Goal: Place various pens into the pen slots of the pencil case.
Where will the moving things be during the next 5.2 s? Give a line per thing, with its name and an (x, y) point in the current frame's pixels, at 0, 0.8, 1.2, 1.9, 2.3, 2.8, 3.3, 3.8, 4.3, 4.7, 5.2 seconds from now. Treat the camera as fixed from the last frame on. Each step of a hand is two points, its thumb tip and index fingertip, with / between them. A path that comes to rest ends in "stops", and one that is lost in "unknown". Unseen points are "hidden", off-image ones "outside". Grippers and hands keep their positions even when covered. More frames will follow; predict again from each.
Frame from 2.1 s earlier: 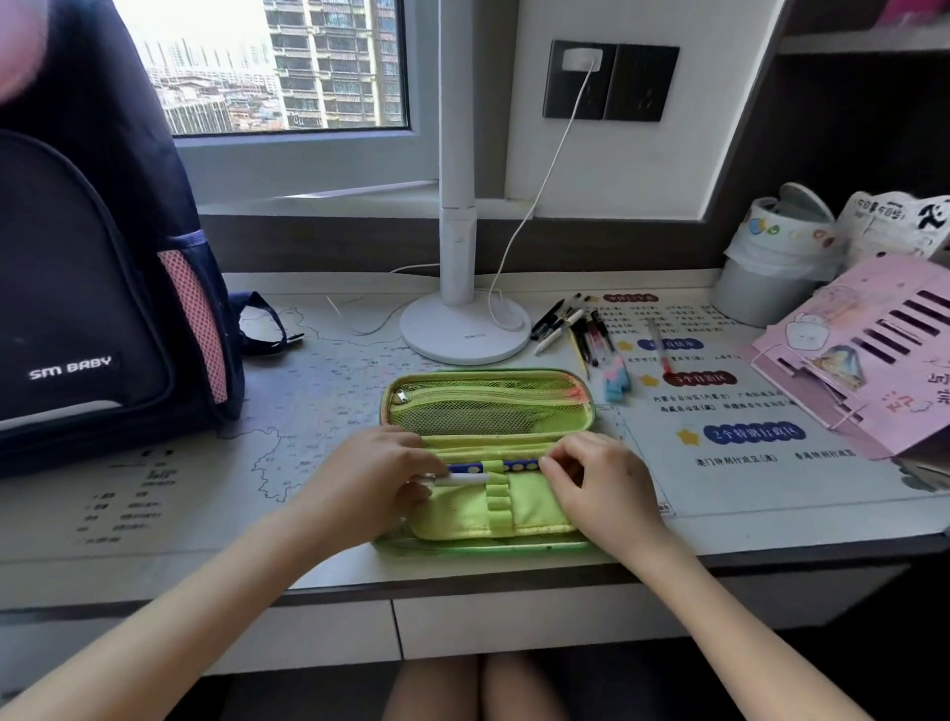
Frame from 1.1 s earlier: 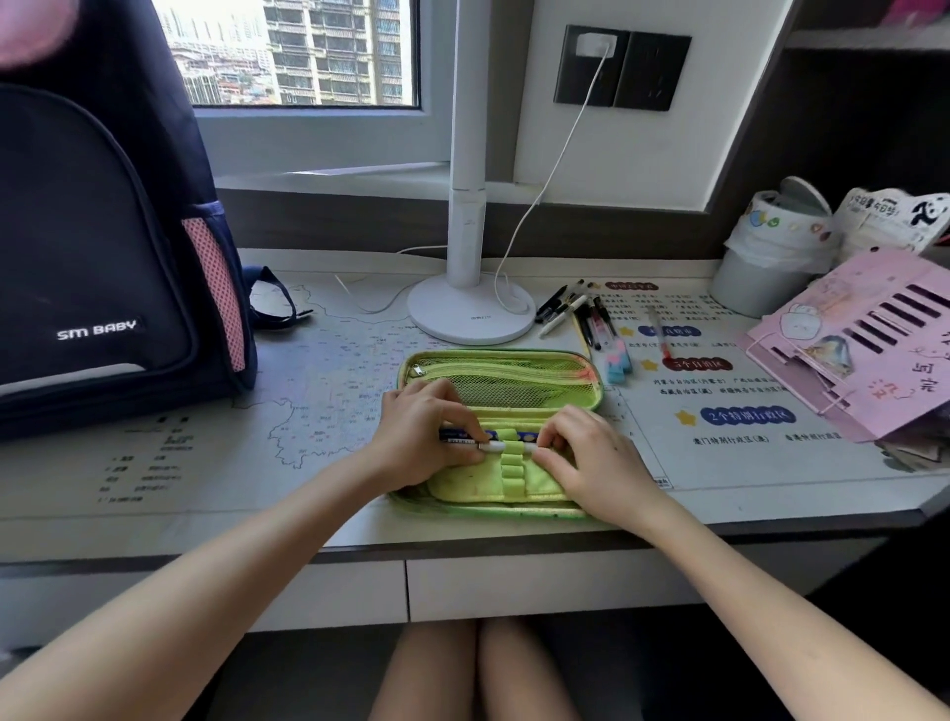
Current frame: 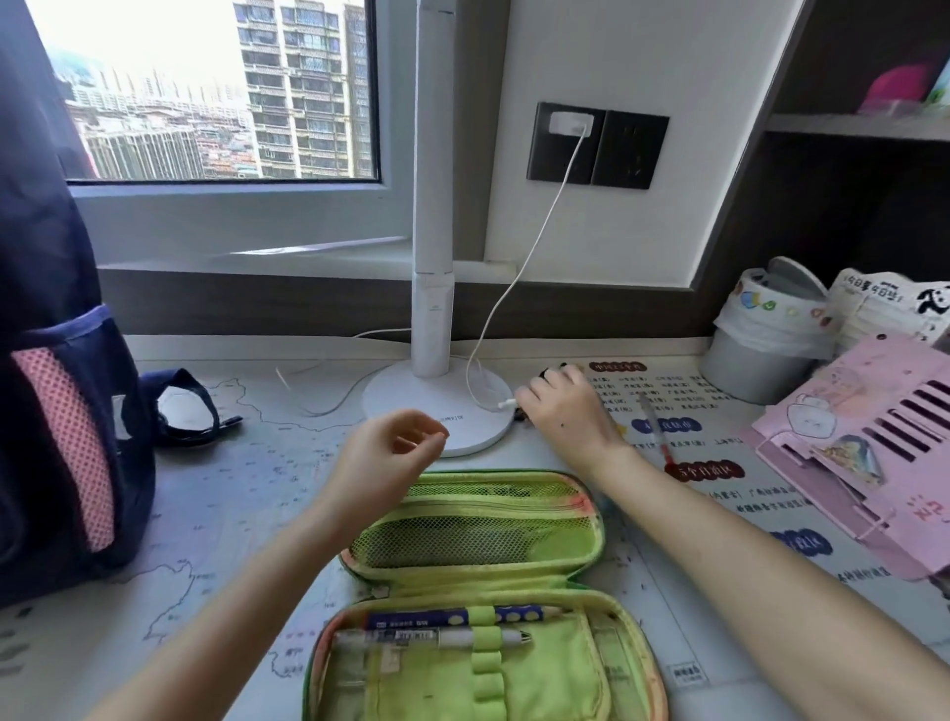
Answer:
green pencil case: (482, 602) (473, 602) (476, 610) (487, 630) (487, 630) (487, 630) (477, 612) stops
white pen with clear barrel: (512, 403) (382, 681) (427, 664) (442, 673) stops
yellow pencil: (578, 464) (578, 464) (578, 464) (572, 436) (568, 416) (480, 668) (401, 699) (518, 701) (476, 698) stops
clear pen with black cap: (551, 398) (551, 398) (551, 398) (551, 398) (551, 398) (551, 398) (551, 398) (551, 398) (549, 386) (544, 400) (421, 549)
left hand: (447, 436)/(453, 438) (311, 690)/(330, 669) (393, 684)/(395, 674) (450, 533)/(449, 530) (415, 496)/(415, 495) (415, 664)/(418, 655) (332, 708)/(343, 703) (470, 704)/(469, 672) (441, 447)/(443, 451) (440, 449)/(443, 453) (428, 576)/(440, 555)
right hand: (538, 415)/(534, 419) (520, 620)/(516, 611) (521, 626)/(516, 614) (586, 453)/(598, 472) (602, 440)/(605, 446) (542, 633)/(538, 664) (559, 612)/(553, 632) (569, 598)/(561, 608) (534, 401)/(538, 418) (540, 406)/(537, 415) (513, 600)/(514, 593)

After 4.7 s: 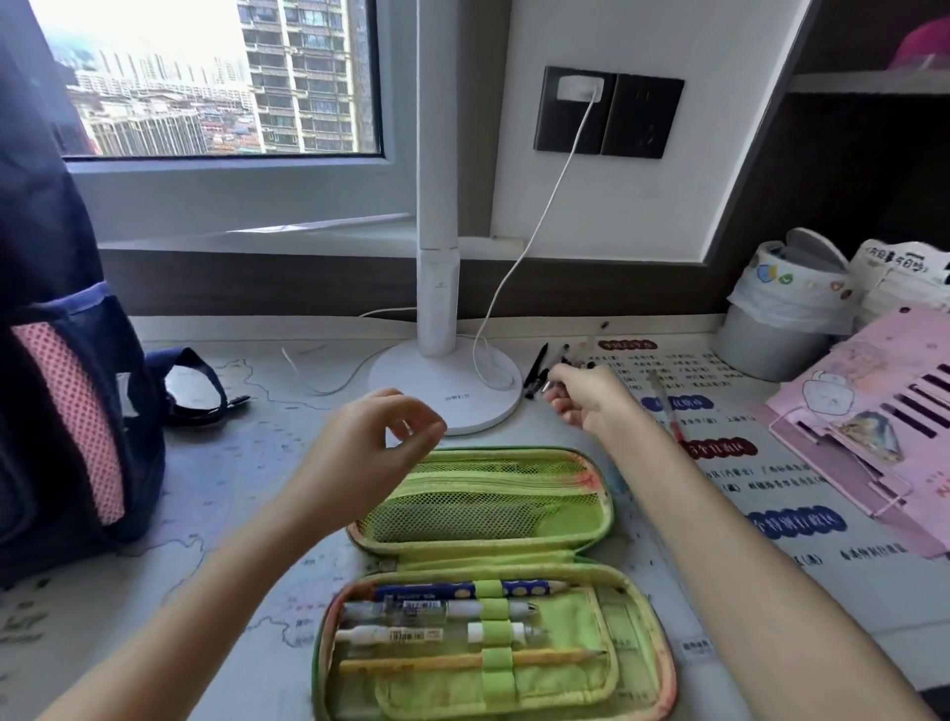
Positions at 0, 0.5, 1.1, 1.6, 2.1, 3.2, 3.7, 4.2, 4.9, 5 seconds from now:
green pencil case: (490, 583) (490, 583) (479, 562) (497, 554) stops
clear pen with black cap: (552, 378) (427, 520) (436, 694) stops
pair of black pens: (583, 399) (583, 399) (583, 399) (583, 399) (571, 368) (452, 705) (466, 692) stops
bunch of red and black pens: (606, 398) (606, 398) (606, 398) (606, 398) (606, 398) (606, 398) (606, 398) (600, 391) (682, 398) (675, 401)
black pen and gray pen pair: (536, 369) (536, 369) (536, 369) (536, 369) (536, 369) (536, 369) (536, 369) (536, 369) (555, 354) (552, 347)
left hand: (446, 426)/(449, 430) (434, 550)/(446, 530) (408, 712)/(436, 699) (491, 680)/(469, 640) (460, 420)/(459, 426) (377, 609)/(384, 609) (367, 549)/(376, 559) (437, 414)/(441, 422) (537, 367)/(533, 364) (538, 366)/(537, 364)
right hand: (547, 384)/(545, 393) (521, 575)/(521, 568) (563, 606)/(554, 612) (615, 502)/(603, 510) (599, 390)/(590, 391) (471, 709)/(467, 659) (483, 550)/(476, 532) (593, 409)/(606, 415) (679, 404)/(686, 409) (663, 411)/(673, 416)

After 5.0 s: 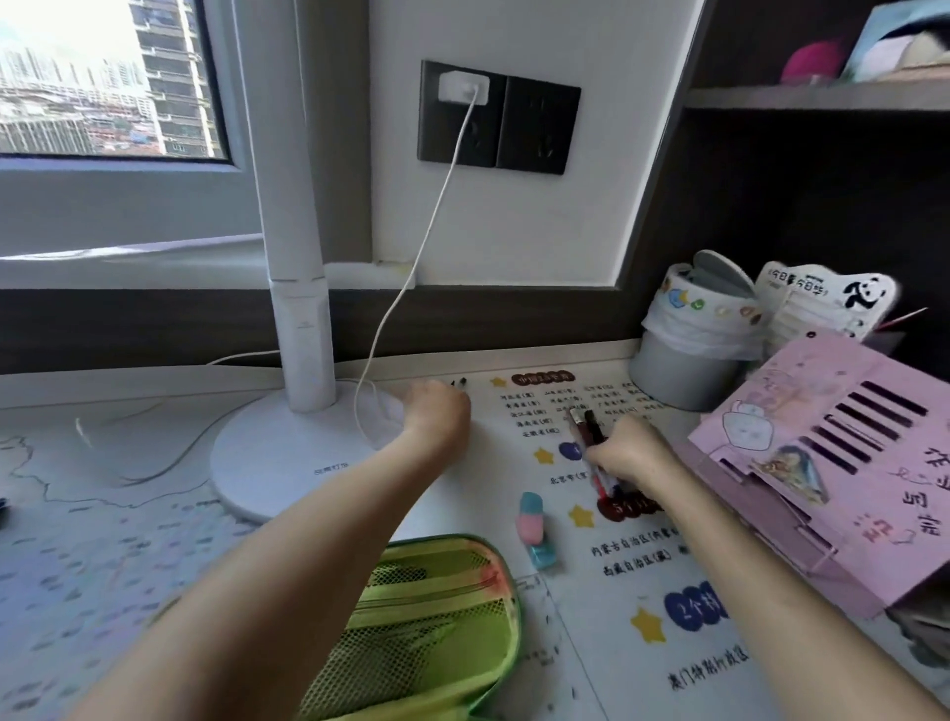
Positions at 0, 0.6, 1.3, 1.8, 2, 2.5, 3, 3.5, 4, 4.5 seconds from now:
green pencil case: (423, 636) (423, 636) (423, 636) (423, 636) (423, 636) (423, 636) (423, 636) (423, 636) (423, 636) (378, 677)
bunch of red and black pens: (597, 446) (581, 475) (597, 511) (420, 665) outside outside outside outside outside outside
black pen and gray pen pair: (459, 387) (473, 401) outside outside outside outside stops
clear pen with red tip: (585, 455) (565, 473) (567, 497) hidden hidden hidden hidden hidden outside outside
pink and blue erasers: (534, 529) (534, 529) (534, 529) (534, 529) (534, 529) (534, 529) (534, 529) (534, 529) (530, 528) outside
left hand: (442, 412)/(443, 408) (443, 414)/(450, 415) outside outside outside outside outside outside outside (161, 653)/(149, 598)
right hand: (584, 458)/(595, 463) (608, 497)/(605, 500) (586, 536)/(625, 589) outside outside outside outside outside (512, 518)/(540, 461) (528, 668)/(504, 609)

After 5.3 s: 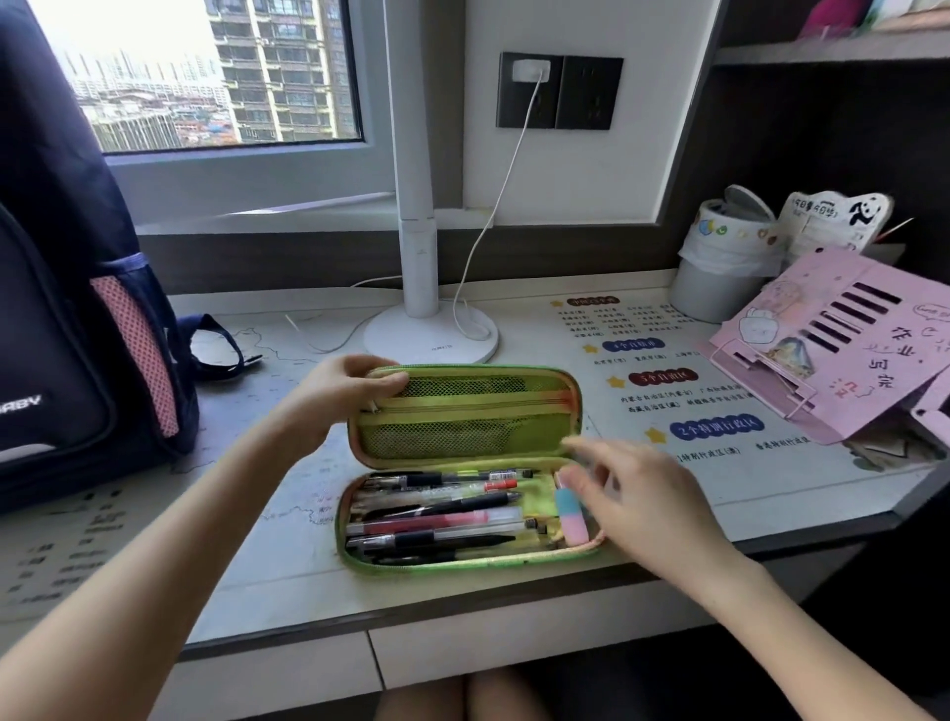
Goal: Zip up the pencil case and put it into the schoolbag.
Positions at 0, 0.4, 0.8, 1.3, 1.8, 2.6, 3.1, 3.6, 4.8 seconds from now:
green pencil case: (469, 473) (467, 453) (479, 473) (473, 478) (476, 472) (470, 467) (473, 468) (476, 463) (621, 352)
left hand: (412, 380)/(410, 379) (388, 362)/(395, 351) (396, 498)/(416, 455) (395, 548)/(422, 510) (387, 427)/(400, 443) (430, 517)/(423, 563) (427, 413)/(435, 408) (460, 437)/(460, 428) (358, 416)/(346, 383)
right hand: (558, 471)/(554, 430) (551, 358)/(547, 364) (598, 466)/(575, 429) (450, 552)/(416, 446) (429, 547)/(397, 440) (420, 523)/(394, 428) (412, 558)/(432, 563) (613, 517)/(618, 526) (583, 386)/(618, 339)

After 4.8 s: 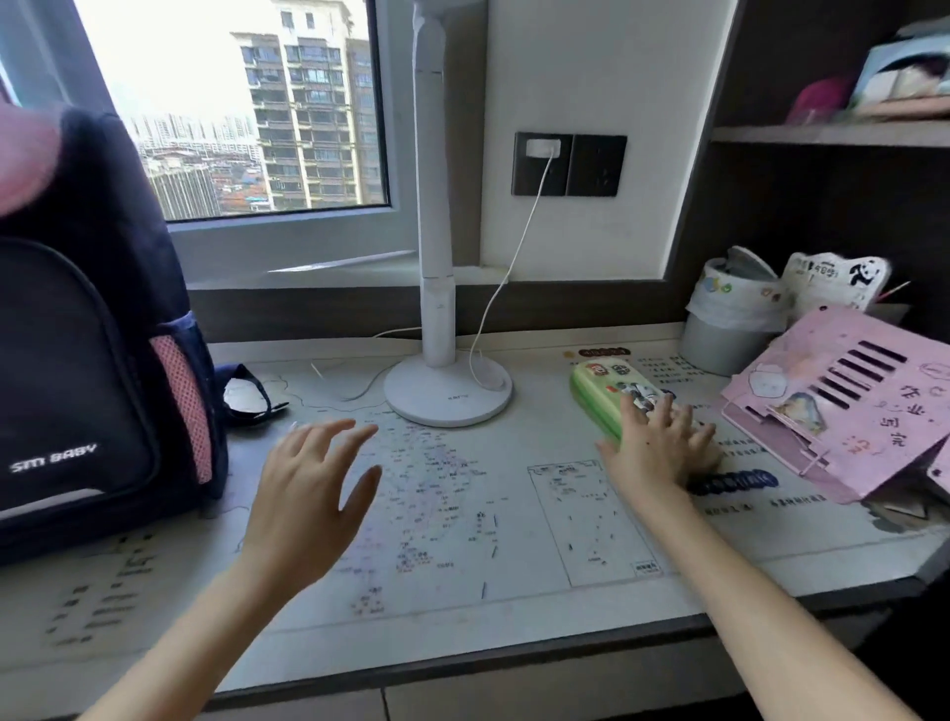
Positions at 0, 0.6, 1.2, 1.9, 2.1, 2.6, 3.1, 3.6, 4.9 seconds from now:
navy and pink schoolbag: (97, 334) outside outside (311, 422) (304, 440) (158, 544) (171, 538) (153, 540) (135, 560)
left hand: (380, 465)/(369, 433) outside outside (314, 399)/(320, 397) (221, 445)/(243, 427) outside (102, 476)/(137, 426) (73, 523)/(145, 473) (218, 502)/(195, 404)
right hand: (595, 436)/(628, 391) (35, 296)/(158, 255) outside/(45, 410) (465, 387)/(462, 353) (540, 357)/(549, 345) (347, 484)/(345, 456) (443, 484)/(438, 506) (378, 352)/(382, 357) (156, 662)/(271, 590)

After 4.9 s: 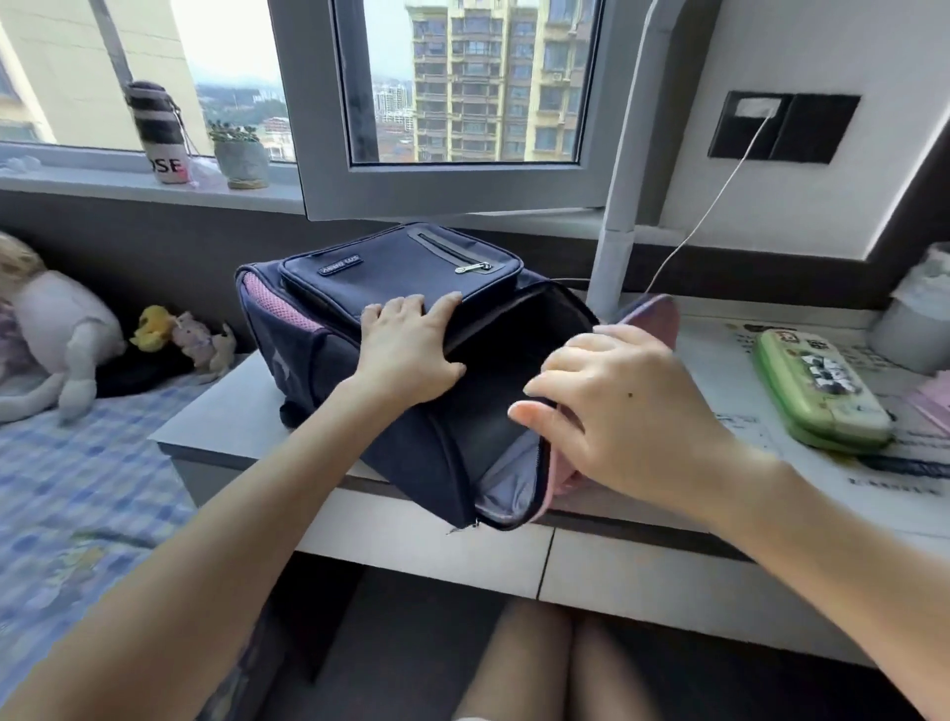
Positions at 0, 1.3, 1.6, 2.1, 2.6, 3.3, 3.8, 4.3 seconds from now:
green pencil case: (821, 387) (700, 350) (565, 403) (481, 368) (507, 385) hidden hidden hidden
navy and pink schoolbag: (438, 372) (485, 386) (468, 363) (494, 367) (492, 384) (475, 370) (483, 360) (468, 361)
left hand: (464, 361)/(456, 290) (451, 237)/(441, 234) (419, 205)/(421, 199) (470, 228)/(469, 218) (361, 336)/(354, 347) (464, 534)/(462, 559) (411, 491)/(410, 493) (420, 508)/(398, 479)
right hand: (504, 399)/(534, 403) (732, 405)/(697, 326) (588, 457)/(551, 379) (453, 414)/(481, 343) (799, 509)/(701, 484) (528, 469)/(497, 449) (441, 470)/(460, 475) (427, 500)/(449, 519)

